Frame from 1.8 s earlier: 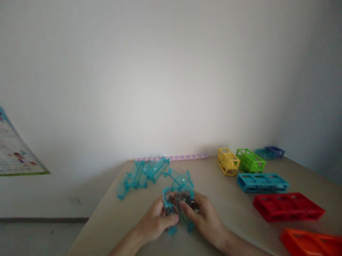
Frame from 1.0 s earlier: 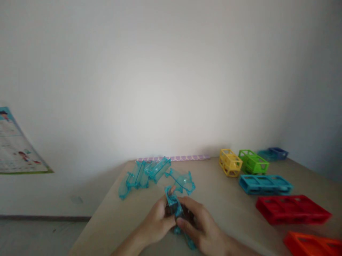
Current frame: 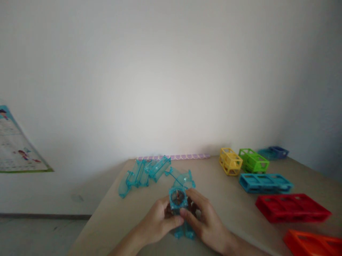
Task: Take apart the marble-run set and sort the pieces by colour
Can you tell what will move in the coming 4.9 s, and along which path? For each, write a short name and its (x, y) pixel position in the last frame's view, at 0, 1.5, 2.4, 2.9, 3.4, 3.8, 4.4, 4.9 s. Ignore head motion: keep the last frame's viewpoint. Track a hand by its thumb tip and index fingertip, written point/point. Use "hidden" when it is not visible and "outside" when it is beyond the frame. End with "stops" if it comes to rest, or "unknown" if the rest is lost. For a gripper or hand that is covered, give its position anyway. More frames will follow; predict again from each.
clear blue curved tube (pair of halves): (180, 212) (181, 215) (176, 221) (181, 221) (181, 224) (182, 226) stops
left hand: (186, 220)/(190, 202) (184, 218)/(184, 203) (172, 197)/(165, 215) (174, 200)/(173, 209) (173, 196)/(171, 197) (171, 194)/(170, 193) (174, 197)/(172, 201) (175, 202)/(174, 202)
right hand: (182, 209)/(182, 208) (183, 205)/(185, 201) (187, 206)/(185, 211) (181, 206)/(185, 212) (187, 197)/(183, 198) (180, 205)/(181, 208) (185, 207)/(189, 214) (191, 225)/(180, 212)

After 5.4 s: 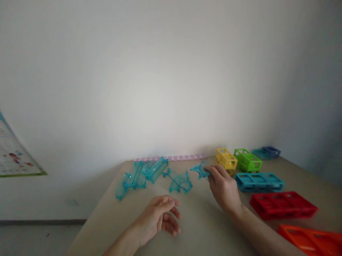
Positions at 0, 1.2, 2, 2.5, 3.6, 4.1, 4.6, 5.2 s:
clear blue curved half tube: (175, 185) (175, 185) (175, 185) (166, 188) (165, 191) stops
left hand: (174, 199)/(178, 204) (168, 199)/(171, 191) (173, 209)/(177, 189) (166, 195)/(165, 189) (150, 178)/(150, 176) (120, 177)/(120, 175) (130, 175)/(127, 176) (125, 176)/(125, 178)
right hand: (211, 172)/(205, 169) (184, 190)/(181, 187) (194, 180)/(188, 183) (193, 182)/(187, 180) (190, 187)/(185, 189) stops

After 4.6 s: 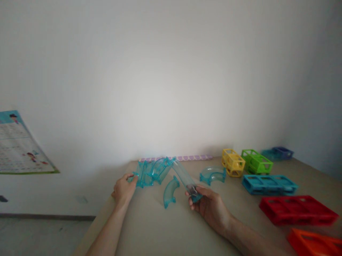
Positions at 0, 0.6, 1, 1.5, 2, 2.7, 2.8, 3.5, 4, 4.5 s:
clear blue S-shaped half tube: hidden hidden hidden hidden (143, 172) (142, 170) (142, 170) (142, 162) (140, 160) (156, 162)
clear blue straight tube piece: (142, 174) (140, 172) (138, 172) (135, 170) hidden hidden hidden hidden hidden (139, 173)
left hand: (135, 175)/(133, 176) (130, 176)/(131, 178) (130, 176)/(130, 175) (128, 171)/(128, 171) (133, 175)/(133, 170) (143, 173)/(143, 176) (141, 172)/(141, 175) (135, 171)/(136, 175) (130, 173)/(133, 170) (146, 175)/(152, 168)

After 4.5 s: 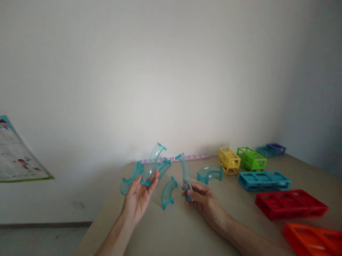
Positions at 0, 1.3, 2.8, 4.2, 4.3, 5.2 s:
clear blue S-shaped half tube: (186, 177) (195, 174) (185, 186) (175, 193) (174, 189) (172, 195)
clear blue S-shaped half tube: (153, 163) (168, 171) (162, 191) (170, 195) (166, 192) (170, 198)
left hand: (143, 177)/(150, 169) (172, 195)/(167, 197) (176, 199)/(177, 196) (168, 193)/(171, 196) (167, 192)/(169, 192) unknown
right hand: (188, 191)/(185, 186) (190, 189)/(191, 188) (184, 202)/(184, 200) (192, 201)/(183, 193) (189, 205)/(181, 192) (197, 195)/(188, 192)

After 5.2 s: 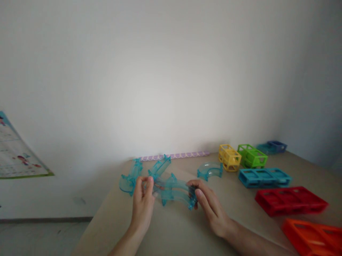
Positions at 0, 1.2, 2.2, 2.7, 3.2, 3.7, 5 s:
clear blue S-shaped half tube: (172, 192) (207, 204) (213, 188) (223, 182) stops
clear blue S-shaped half tube: (170, 195) (205, 209) (210, 192) (222, 187) stops
clear blue curved half tube: (168, 189) (168, 189) (168, 189) (168, 189) (168, 189) (173, 189) (186, 181)
right hand: (197, 192)/(188, 189) (200, 200)/(193, 197) (211, 181)/(206, 181) (200, 178)/(201, 170) (200, 181)/(196, 171) (184, 224)/(172, 200) (188, 190)/(185, 188)

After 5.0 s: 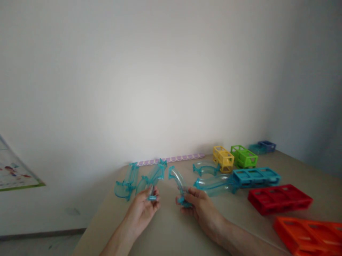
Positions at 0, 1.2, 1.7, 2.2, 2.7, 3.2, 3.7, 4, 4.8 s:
clear blue curved half tube: (180, 185) (176, 199) (176, 196) (177, 194) (176, 188) (178, 183) (183, 177) stops
clear blue curved half tube: (154, 183) (169, 200) (169, 197) (171, 195) (173, 190) (174, 183) (179, 178) stops
left hand: (154, 189)/(152, 189) (167, 197)/(170, 201) (173, 205)/(176, 198) (172, 205)/(172, 193) (171, 201)/(171, 193) (174, 195)/(178, 185) (174, 185)/(177, 174) (153, 183)/(152, 175) (155, 185)/(153, 183)
right hand: (183, 193)/(180, 192) (175, 206)/(175, 210) (177, 201)/(176, 206) (176, 200)/(177, 204) (179, 199)/(180, 187) (182, 211)/(174, 189) (182, 213)/(172, 203) (184, 217)/(172, 208) (179, 211)/(179, 185)

